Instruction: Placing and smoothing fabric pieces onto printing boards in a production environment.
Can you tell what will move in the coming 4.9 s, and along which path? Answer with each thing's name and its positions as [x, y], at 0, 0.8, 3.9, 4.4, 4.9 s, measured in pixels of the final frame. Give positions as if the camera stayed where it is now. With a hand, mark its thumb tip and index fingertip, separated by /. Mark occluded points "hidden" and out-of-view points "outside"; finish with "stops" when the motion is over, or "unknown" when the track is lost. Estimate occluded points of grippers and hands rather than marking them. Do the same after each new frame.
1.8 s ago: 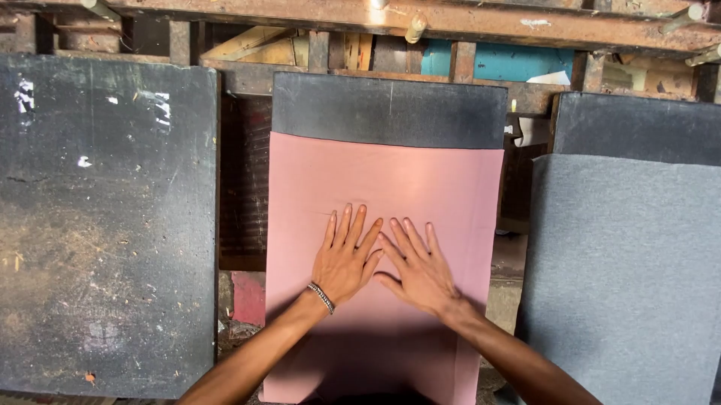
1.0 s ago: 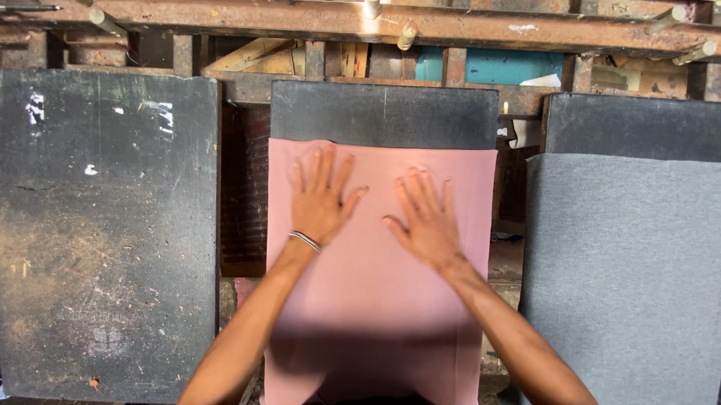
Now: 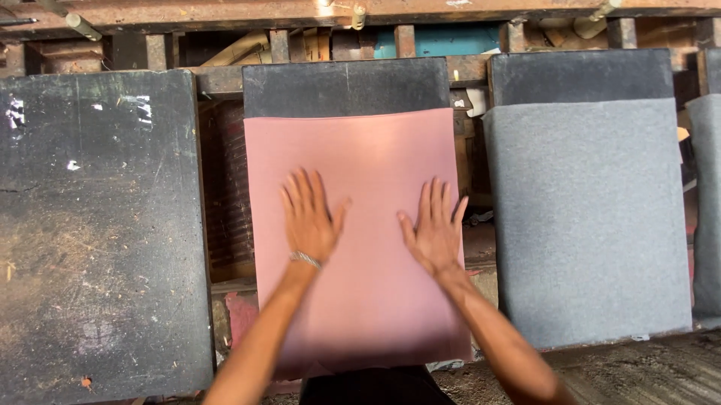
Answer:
left hand: [348, 202]/[315, 172] outside unknown
right hand: [399, 215]/[425, 184] [295, 356]/[323, 312] outside outside outside

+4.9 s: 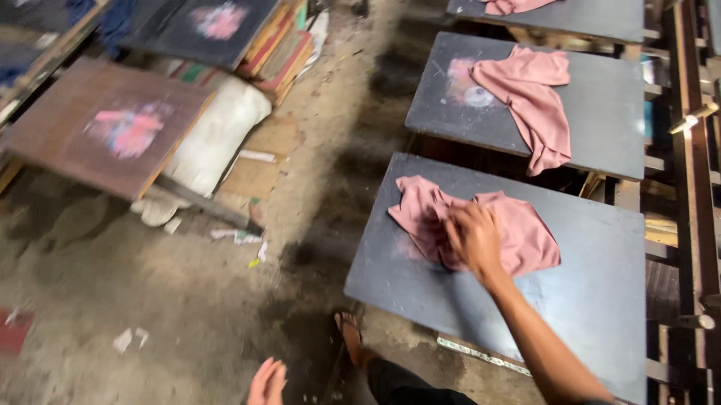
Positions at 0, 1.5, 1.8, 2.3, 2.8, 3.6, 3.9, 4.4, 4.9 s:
pink fabric shirt panel: [479, 228] [405, 246] [368, 224] [374, 47] [406, 140] [397, 186] [385, 173] [384, 211] [328, 214]
left hand: [283, 371]/[278, 361] [380, 131]/[393, 145] [372, 145]/[369, 162] outside/[335, 28] [463, 178]/[464, 189] [342, 131]/[341, 138] [265, 146]/[264, 175] [393, 206]/[415, 203] [438, 152]/[437, 171]
right hand: [448, 220]/[447, 216] [376, 351]/[378, 359] [329, 302]/[333, 298] [325, 38]/[382, 34] [355, 146]/[356, 149] [293, 234]/[300, 234] [395, 130]/[401, 155] [363, 139]/[372, 160] unknown

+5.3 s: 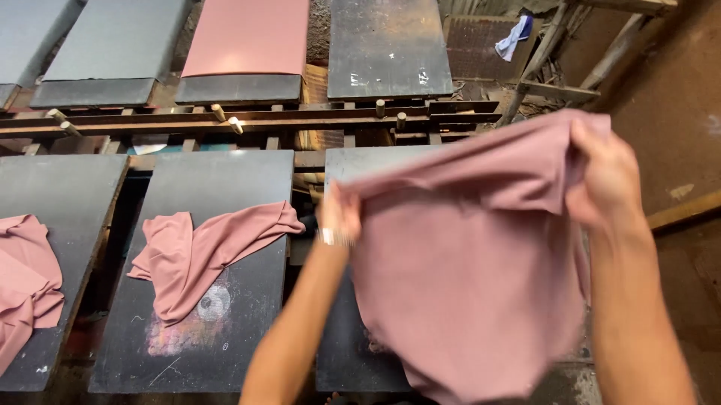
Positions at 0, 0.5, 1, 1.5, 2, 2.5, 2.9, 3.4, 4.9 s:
pink fabric shirt panel: [473, 253] [446, 135] [398, 204] [403, 241] [410, 280] [411, 294] [407, 288] stops
left hand: [333, 186]/[337, 186] [318, 150]/[305, 152] [322, 264]/[301, 263] [310, 321]/[304, 312] [308, 395]/[300, 379] outside [313, 373]/[309, 361] [320, 200]/[323, 202] [395, 317]/[383, 289]
right hand: [577, 135]/[572, 129] [581, 120]/[555, 102] [498, 263]/[496, 260] [520, 319]/[521, 317] [544, 379]/[544, 382] outside [522, 358]/[510, 360] [479, 200]/[476, 204] [410, 298]/[440, 277]

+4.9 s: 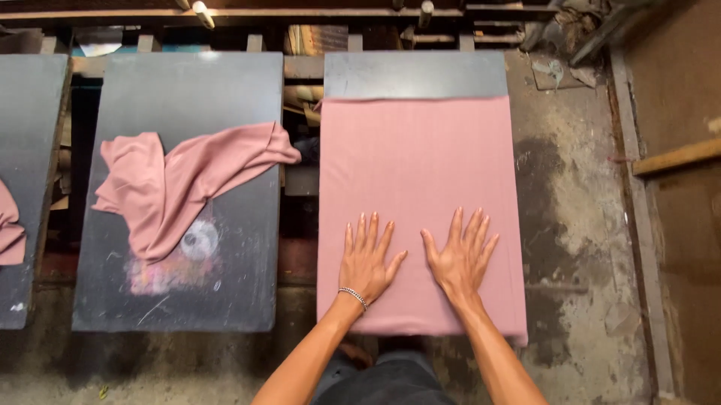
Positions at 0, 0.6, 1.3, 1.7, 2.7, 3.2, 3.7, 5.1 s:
pink fabric shirt panel: [182, 182] [182, 182] [183, 182] [125, 199] [162, 281] [164, 256] outside outside
left hand: [405, 253]/[392, 222] [295, 389]/[287, 364] [139, 218]/[138, 224] outside [120, 374]/[103, 394] [195, 294]/[190, 282] outside outside
right hand: [423, 232]/[459, 210] [315, 281]/[353, 240] [264, 210]/[265, 179] [178, 223]/[174, 221] [177, 350]/[181, 348] [139, 376]/[150, 365] [60, 345]/[83, 337] outside

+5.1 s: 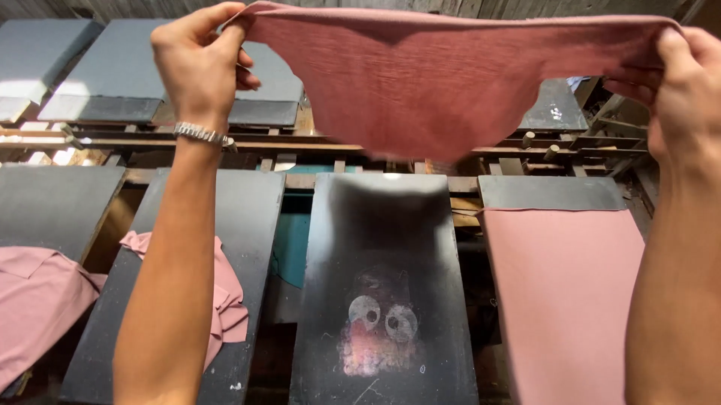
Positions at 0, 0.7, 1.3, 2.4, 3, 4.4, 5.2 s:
pink fabric shirt panel: [434, 79] [387, 214] [382, 271] [381, 307] [384, 304] [388, 296] [388, 296]
left hand: [247, 21]/[253, 13] [306, 287]/[291, 279] [286, 371]/[272, 351] outside [308, 246]/[312, 253] [341, 230]/[335, 218] [363, 216]/[350, 198]
right hand: [659, 38]/[643, 44] [477, 286]/[481, 283] [491, 363]/[501, 358] outside [464, 261]/[455, 263] [409, 240]/[411, 226] [404, 225]/[412, 205]

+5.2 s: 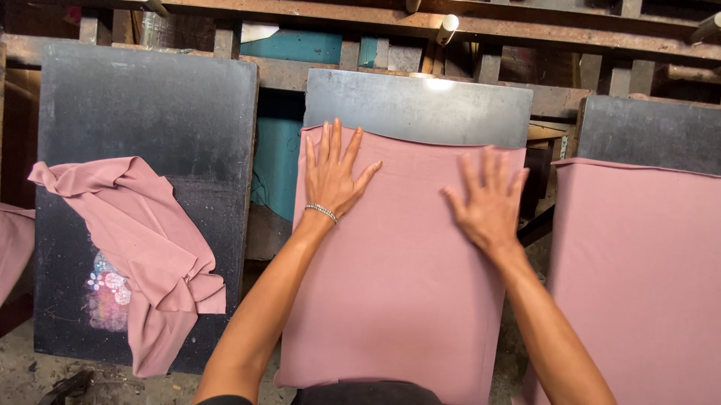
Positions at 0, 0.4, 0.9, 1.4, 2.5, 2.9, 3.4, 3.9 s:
left hand: [379, 165]/[361, 128] [390, 208]/[378, 176] [369, 190]/[351, 156] [362, 190]/[348, 158] [390, 283]/[379, 249] outside/[329, 380] unknown
right hand: [441, 188]/[460, 153] [385, 260]/[397, 222] [349, 293]/[357, 250] [318, 318]/[323, 273] [378, 317]/[403, 282] [393, 336]/[442, 312] [425, 356]/[463, 342] [349, 352]/[409, 340]

